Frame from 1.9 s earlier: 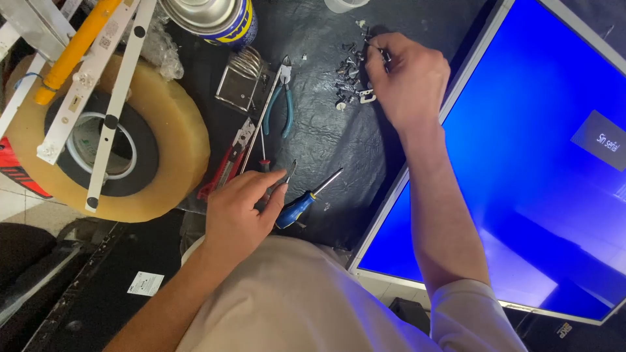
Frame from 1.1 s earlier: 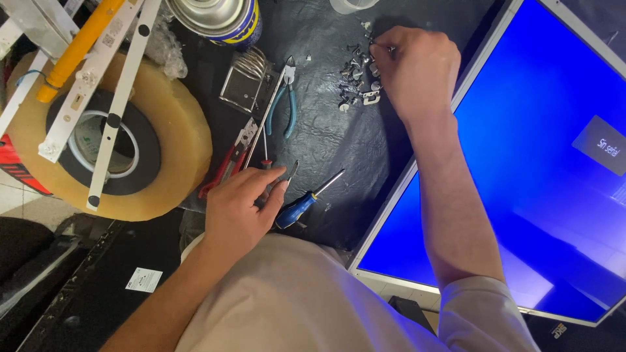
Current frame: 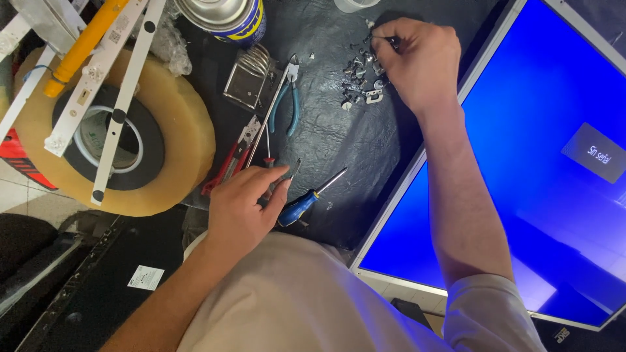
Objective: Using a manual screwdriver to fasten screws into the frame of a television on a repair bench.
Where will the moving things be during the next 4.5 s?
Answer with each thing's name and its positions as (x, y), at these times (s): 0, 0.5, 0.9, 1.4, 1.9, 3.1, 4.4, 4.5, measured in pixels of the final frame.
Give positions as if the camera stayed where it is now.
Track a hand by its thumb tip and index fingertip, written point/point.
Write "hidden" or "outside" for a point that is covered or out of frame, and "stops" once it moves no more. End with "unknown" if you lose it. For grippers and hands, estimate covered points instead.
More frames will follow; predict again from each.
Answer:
handful of small screws: (393, 43) (387, 50) (382, 56) (375, 64) (432, 46) hidden (349, 165) (353, 172)
left hand: (288, 181)/(287, 168) (287, 182)/(286, 169) (292, 181)/(291, 169) (289, 183)/(290, 170) (287, 184)/(285, 170) (291, 184)/(292, 173) (301, 204)/(301, 186) (300, 205)/(298, 186)
right hand: (379, 42)/(375, 41) (411, 39)/(423, 40) (401, 33)/(405, 60) (369, 64)/(354, 53) (390, 49)/(391, 44) (395, 83)/(393, 76) (357, 149)/(345, 128) (362, 150)/(346, 130)

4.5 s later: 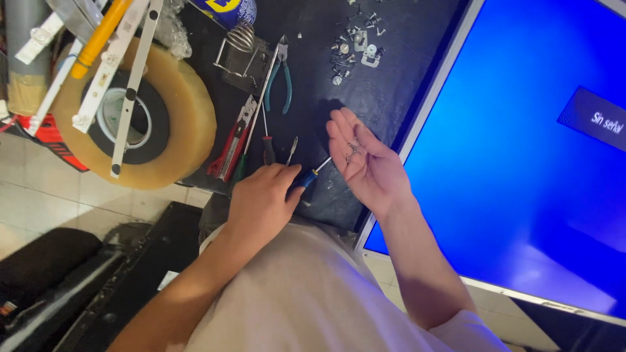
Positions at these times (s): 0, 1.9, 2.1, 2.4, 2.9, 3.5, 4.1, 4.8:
blue and yellow screwdriver: (309, 177) (161, 245) (183, 241) (244, 287) (389, 337) (385, 350) (349, 322) (360, 316)
left hand: (302, 187)/(299, 168) (168, 260)/(179, 252) (190, 256)/(190, 235) (250, 284)/(246, 270) (388, 319)/(386, 314) (386, 335)/(385, 324) (348, 314)/(350, 304) (364, 305)/(356, 296)

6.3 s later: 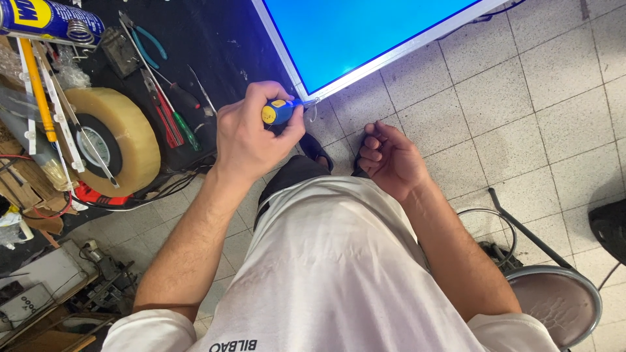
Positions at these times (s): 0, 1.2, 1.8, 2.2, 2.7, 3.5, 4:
blue and yellow screwdriver: (286, 110) (316, 97) (307, 96) hidden hidden hidden hidden
left hand: (304, 110)/(283, 95) (321, 94)/(290, 90) (322, 109)/(293, 86) (327, 107)/(286, 96) (313, 102)/(291, 98) (309, 94)/(279, 102) (310, 97)/(279, 106)
right hand: (378, 124)/(366, 128) (312, 97)/(320, 97) (314, 98)/(319, 101) (303, 103)/(326, 101) (316, 100)/(329, 110) (331, 186)/(331, 184) (334, 198)/(336, 202)

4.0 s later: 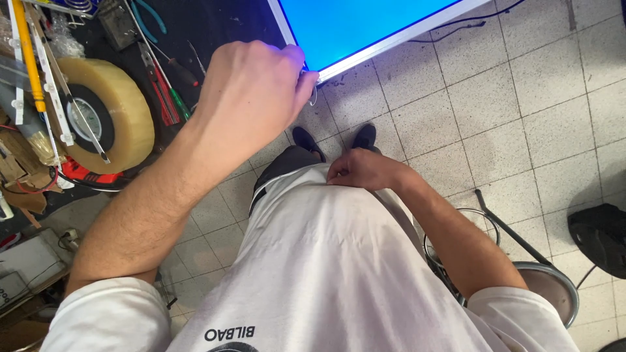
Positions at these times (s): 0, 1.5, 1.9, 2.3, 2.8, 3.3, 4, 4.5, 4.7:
blue and yellow screwdriver: hidden (392, 54) outside outside outside outside outside outside outside
handful of small screws: hidden (488, 91) (487, 35) outside outside outside hidden hidden hidden
left hand: (315, 70)/(284, 78) (377, 55)/(369, 33) outside outside outside outside outside outside outside
right hand: (330, 182)/(331, 186) (501, 72)/(495, 48) outside outside outside outside outside outside outside

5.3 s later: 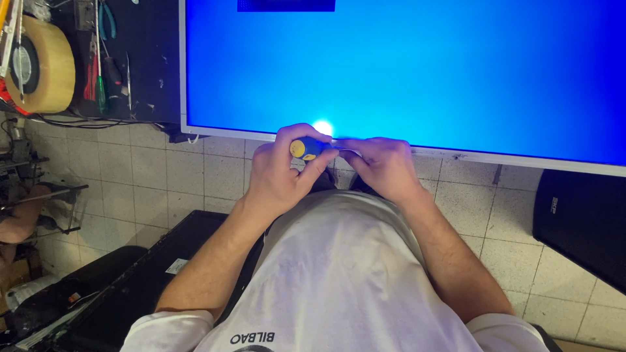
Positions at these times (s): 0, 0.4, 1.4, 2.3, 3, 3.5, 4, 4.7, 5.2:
blue and yellow screwdriver: (313, 149) (312, 148) (317, 144) (316, 146) (333, 145) (326, 147) hidden hidden (328, 143)
left hand: (333, 153)/(316, 132) (330, 151)/(317, 137) (333, 148)/(322, 133) (333, 149)/(322, 134) (342, 155)/(339, 135) (333, 155)/(324, 144) (340, 149)/(324, 140) (336, 146)/(316, 140) (335, 152)/(316, 133)
right hand: (346, 151)/(342, 138) (382, 137)/(377, 129) (372, 142)/(369, 136) (373, 144)/(369, 137) (338, 149)/(338, 153) (334, 143)/(332, 142) (334, 143)/(332, 137) (326, 147)/(327, 138) (327, 147)/(325, 140)

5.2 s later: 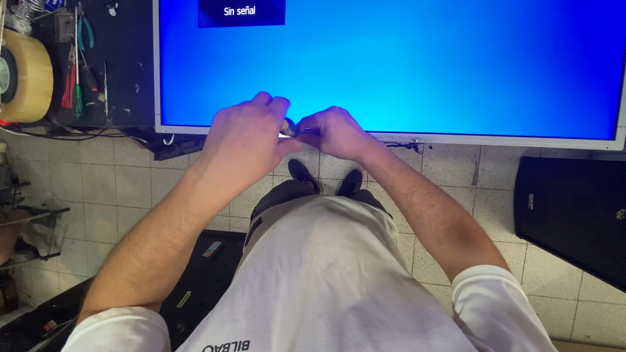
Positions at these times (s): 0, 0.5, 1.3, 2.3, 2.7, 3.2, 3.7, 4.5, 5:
blue and yellow screwdriver: (291, 128) (278, 131) (252, 138) (383, 126) (416, 126) (432, 126) (433, 129) (417, 134) (416, 138)
handful of small screws: hidden hidden (380, 161) (429, 151) (450, 165) hidden hidden hidden hidden
left hand: (298, 135)/(281, 119) (290, 134)/(280, 136) (244, 136)/(254, 116) (368, 125)/(369, 110) (400, 126)/(396, 110) (418, 125)/(413, 109) (425, 128)/(418, 111) (429, 141)/(419, 123) (427, 145)/(419, 126)
right hand: (297, 140)/(295, 133) (296, 141)/(297, 136) (382, 148)/(386, 117) (441, 129)/(413, 109) (446, 143)/(431, 127) (450, 144)/(439, 131) (447, 145)/(431, 131) (465, 154)/(459, 173) (459, 150)/(455, 169)

